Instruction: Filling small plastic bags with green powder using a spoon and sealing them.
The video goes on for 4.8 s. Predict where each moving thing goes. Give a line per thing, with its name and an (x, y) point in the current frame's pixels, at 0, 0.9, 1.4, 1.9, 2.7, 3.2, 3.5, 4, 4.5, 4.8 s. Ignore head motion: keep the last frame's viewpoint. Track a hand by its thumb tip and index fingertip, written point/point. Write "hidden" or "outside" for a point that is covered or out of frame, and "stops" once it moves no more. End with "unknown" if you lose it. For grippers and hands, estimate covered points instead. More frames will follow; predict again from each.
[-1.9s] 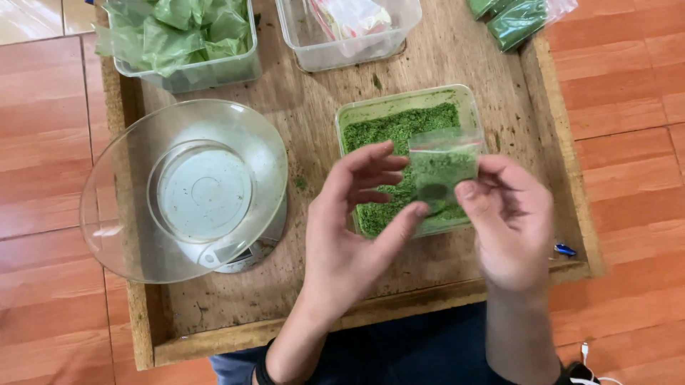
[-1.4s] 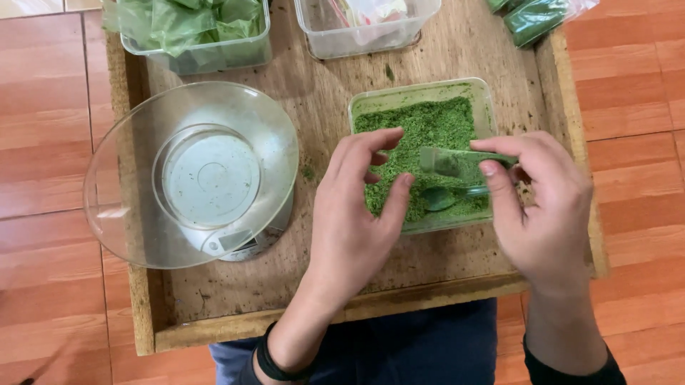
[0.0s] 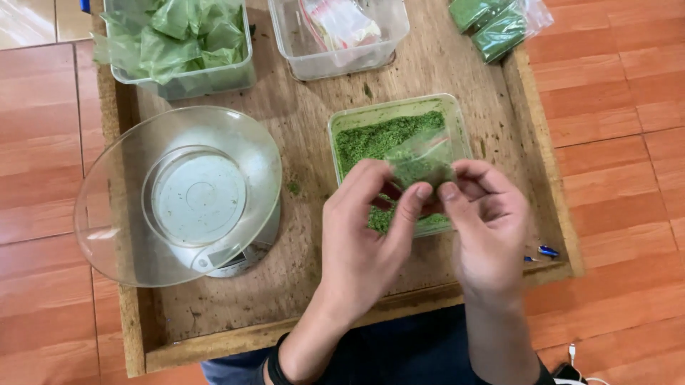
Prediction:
small zip bag filled with green powder: (420, 163) (406, 179) (418, 181) (414, 195) (532, 84) (497, 26) stops
left hand: (424, 186)/(404, 201) (388, 180)/(403, 158) (412, 199)/(399, 172) (416, 218)/(408, 190) (417, 228)/(414, 232) (403, 220)/(381, 237) (408, 218)/(378, 239) (353, 233)/(364, 218) (322, 278)/(303, 235) (305, 278)/(285, 234)
right hand: (444, 187)/(451, 168) (424, 169)/(420, 160) (430, 182)/(422, 173) (413, 201)/(415, 183) (569, 38)/(569, 40) (516, 1)/(512, 10) outside (325, 16)/(310, 17) (317, 32)/outside (334, 8)/(316, 11)

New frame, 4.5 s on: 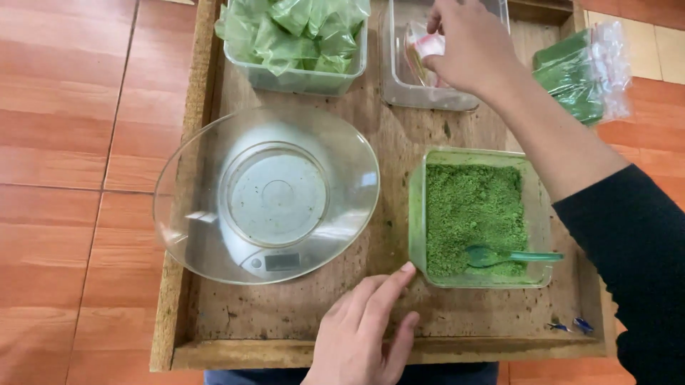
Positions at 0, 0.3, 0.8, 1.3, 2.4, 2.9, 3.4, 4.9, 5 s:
small clear zip bag with red seal: hidden hidden hidden (447, 59) (523, 242) (475, 218) (485, 224) (477, 283) (487, 290)
left hand: (412, 314)/(407, 267) (398, 311)/(392, 263) (388, 327)/(377, 278) (396, 335)/(385, 283) (497, 253)/(468, 209) (514, 269)/(495, 225) (512, 286)/(496, 252) (464, 312)/(502, 259) (471, 312)/(518, 259)
right hand: (423, 66)/(430, 32) (451, 49)/(432, 47) (440, 61)/(449, 70) (432, 50)/(442, 55) (590, 252)/(609, 235) (505, 251)/(498, 235) (501, 264)/(499, 251) (474, 292)/(466, 318) (485, 293)/(483, 321)

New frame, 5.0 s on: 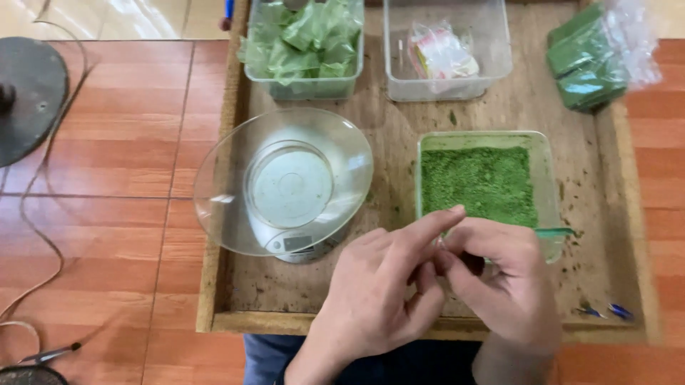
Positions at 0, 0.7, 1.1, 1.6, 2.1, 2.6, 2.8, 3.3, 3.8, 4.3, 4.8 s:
small clear zip bag with red seal: (439, 244) (454, 209) (443, 201) (445, 202) (479, 244) (469, 258) (471, 256) (476, 219) (478, 211) (478, 215) (486, 215)
left hand: (428, 265)/(454, 211) (444, 248)/(442, 200) (436, 240)/(402, 178) (462, 249)/(466, 203) (462, 239)/(415, 180) (487, 259)/(486, 217) (481, 255)/(479, 221) (449, 221)/(459, 199) (427, 223)/(436, 199) (443, 238)/(432, 204) (437, 214)/(449, 210)
right hand: (439, 247)/(442, 274) (449, 247)/(449, 221) (455, 216)/(460, 211) (486, 216)/(477, 197) (498, 243)/(495, 227) (465, 245)/(491, 170) (467, 243)/(490, 173) (477, 232)/(479, 219) (500, 222)/(503, 220) (525, 225)/(496, 204) (318, 253)/(326, 238)

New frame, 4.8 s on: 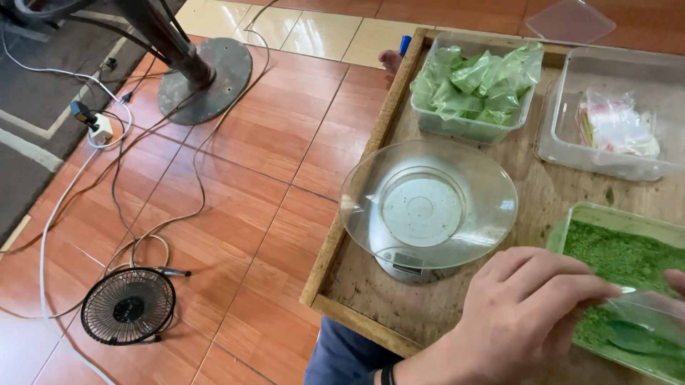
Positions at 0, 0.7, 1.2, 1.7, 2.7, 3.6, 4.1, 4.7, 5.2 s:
small clear zip bag with red seal: (648, 310) (651, 328) (639, 317) (638, 306) (583, 340) (514, 303) (501, 299) (525, 306) (523, 314)
green plastic spoon: (648, 342) (648, 342) (648, 342) (648, 342) (648, 342) (665, 340) (626, 245) (679, 324) (635, 311)
left hand: (594, 286)/(609, 288) (614, 332)/(585, 297) (595, 311)/(579, 267) (598, 317)/(575, 270) (629, 383)/(626, 340) (511, 315)/(524, 288) (487, 297)/(519, 285) (517, 317)/(535, 294) (521, 337)/(534, 302)
right hand: (425, 279)/(437, 268) outside/(643, 298) outside outside (623, 377)/(624, 372) outside (641, 269)/(636, 252) outside (654, 306)/(648, 304)

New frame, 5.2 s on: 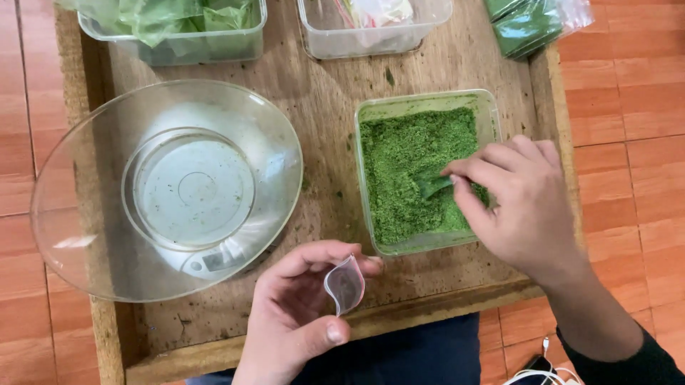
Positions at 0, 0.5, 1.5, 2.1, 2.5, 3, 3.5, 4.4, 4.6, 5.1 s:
small clear zip bag with red seal: (345, 286) (354, 284) (383, 270) stops
green plastic spoon: (441, 183) (428, 128) (443, 163) (427, 150) (423, 172) (416, 180) (409, 179) hidden hidden (452, 178)
left hand: (346, 332)/(354, 253) (358, 324)/(360, 254) (392, 302)/(385, 242) (392, 302)/(386, 242) (393, 302)/(387, 242) (391, 299)/(385, 240) stops
right hand: (452, 178)/(448, 177) (452, 116)/(438, 119) (475, 159)/(463, 156) (434, 149)/(428, 148) (455, 169)/(443, 167) (445, 185)/(431, 183) (428, 181)/(413, 179) (415, 144)/(397, 150) (402, 142)/(388, 149) (479, 179)/(476, 180)

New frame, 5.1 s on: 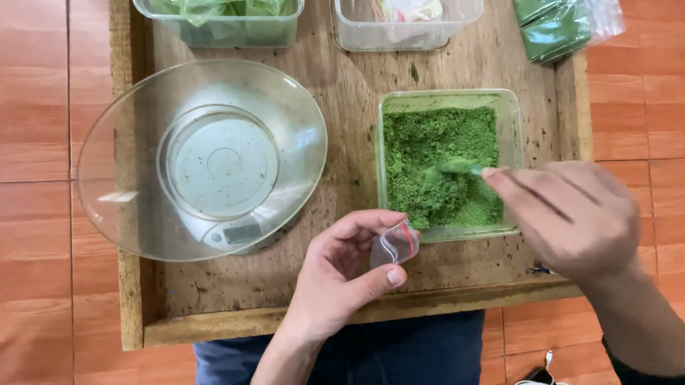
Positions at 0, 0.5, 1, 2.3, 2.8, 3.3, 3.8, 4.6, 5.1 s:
small clear zip bag with red seal: (394, 245) (392, 247) (391, 245) (399, 244) (425, 239) (473, 173) (481, 169) (477, 158) (490, 144)
green plastic spoon: (469, 168) (475, 131) (470, 133) (521, 153) (520, 158) (550, 138) (539, 140) (636, 130) (496, 183)
left hand: (405, 273)/(401, 222) (402, 274)/(399, 224) (403, 272)/(398, 222) (409, 269)/(404, 221) (452, 265)/(434, 210) (490, 187)/(480, 142) (497, 187)/(482, 135) (510, 172)/(486, 121) (502, 179)/(482, 115)
right hand: (495, 173)/(492, 174) (492, 142)/(483, 137) (486, 145)/(480, 141) (539, 152)/(531, 148) (517, 158)/(505, 151) (567, 127)/(549, 130) (549, 132)/(529, 134) (673, 110)/(637, 116) (477, 185)/(474, 181)

